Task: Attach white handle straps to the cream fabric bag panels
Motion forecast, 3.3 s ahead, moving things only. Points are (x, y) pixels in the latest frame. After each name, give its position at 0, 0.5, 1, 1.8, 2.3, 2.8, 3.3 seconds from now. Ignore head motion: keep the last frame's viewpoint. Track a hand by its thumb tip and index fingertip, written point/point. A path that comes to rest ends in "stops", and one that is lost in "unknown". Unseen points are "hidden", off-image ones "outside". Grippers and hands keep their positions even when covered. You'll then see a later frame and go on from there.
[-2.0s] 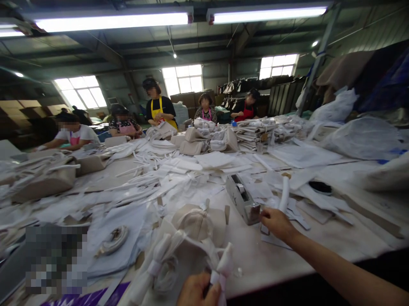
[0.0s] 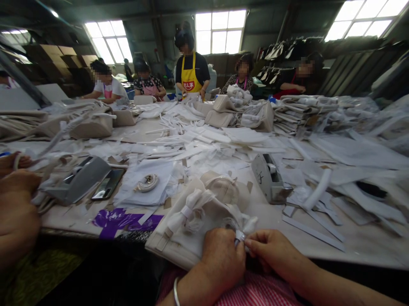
cream bag with wrapped handles: (201, 221) (202, 223) (207, 220) (207, 225) (232, 226) (229, 227) (228, 224)
left hand: (242, 241)/(239, 249) (247, 243)/(246, 255) (242, 241)/(240, 241) (177, 198)/(181, 210) (197, 219)/(198, 219) (215, 214)/(211, 214) (198, 192)/(200, 187)

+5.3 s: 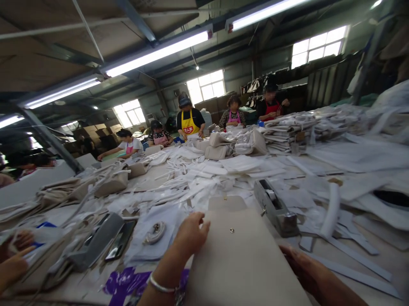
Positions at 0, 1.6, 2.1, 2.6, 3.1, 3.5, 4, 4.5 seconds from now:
cream bag with wrapped handles: (238, 259) (222, 240) stops
coiled cream strap: (155, 232) (155, 232) (155, 232) (155, 232) (155, 232) (155, 232) (157, 234) (129, 219)
white wrapping sheet: (154, 235) (154, 235) (153, 236) (144, 238) (142, 243) (140, 243) (143, 233) (152, 232)
left hand: (212, 225)/(212, 223) (159, 255)/(159, 252) (161, 250)/(158, 251) (158, 265)/(161, 252) (154, 256)/(157, 260) (151, 256)/(153, 263) (153, 248)/(154, 235) (128, 232)/(130, 224)

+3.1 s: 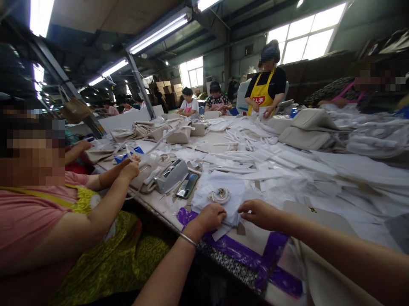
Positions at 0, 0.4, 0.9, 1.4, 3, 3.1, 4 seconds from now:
coiled cream strap: (220, 196) (220, 196) (224, 196) (208, 171) (225, 198) stops
white wrapping sheet: (220, 200) (219, 200) (222, 191) (227, 194) outside outside outside
left hand: (225, 216)/(226, 220) (222, 214)/(223, 221) (224, 207)/(226, 196) (211, 184)/(211, 177) (331, 237)/(325, 226) (326, 236)/(321, 223) outside/(392, 245)
right hand: (243, 215)/(237, 215) (234, 213)/(227, 213) (230, 206)/(229, 212) (236, 181)/(240, 187) unknown

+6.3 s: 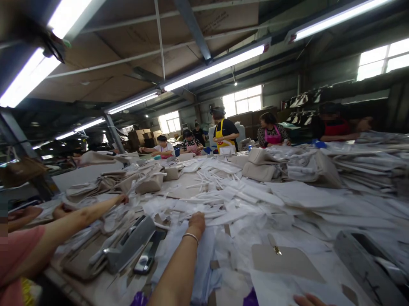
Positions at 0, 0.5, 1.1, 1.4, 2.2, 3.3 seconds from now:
white foam tube: hidden hidden (323, 289) (326, 294) (335, 300) (331, 296)
left hand: (208, 222)/(205, 218) (206, 213)/(203, 209) (301, 291)/(302, 295) (304, 294)/(305, 302) (305, 295)/(308, 302) (305, 294)/(308, 302)

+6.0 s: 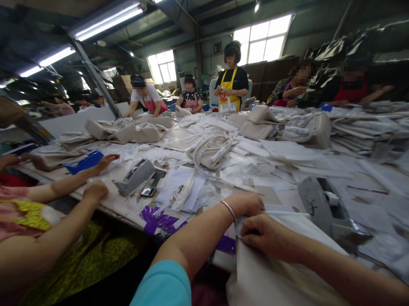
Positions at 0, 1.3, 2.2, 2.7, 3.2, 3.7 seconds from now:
cream bag with wrapped handles: (281, 276) (286, 284) (287, 282) stops
white wrapping sheet: (291, 231) (282, 223) (283, 221) stops
right hand: (248, 241)/(248, 246) (253, 244)/(247, 246) (251, 248)/(248, 246) (251, 242)/(246, 249) stops

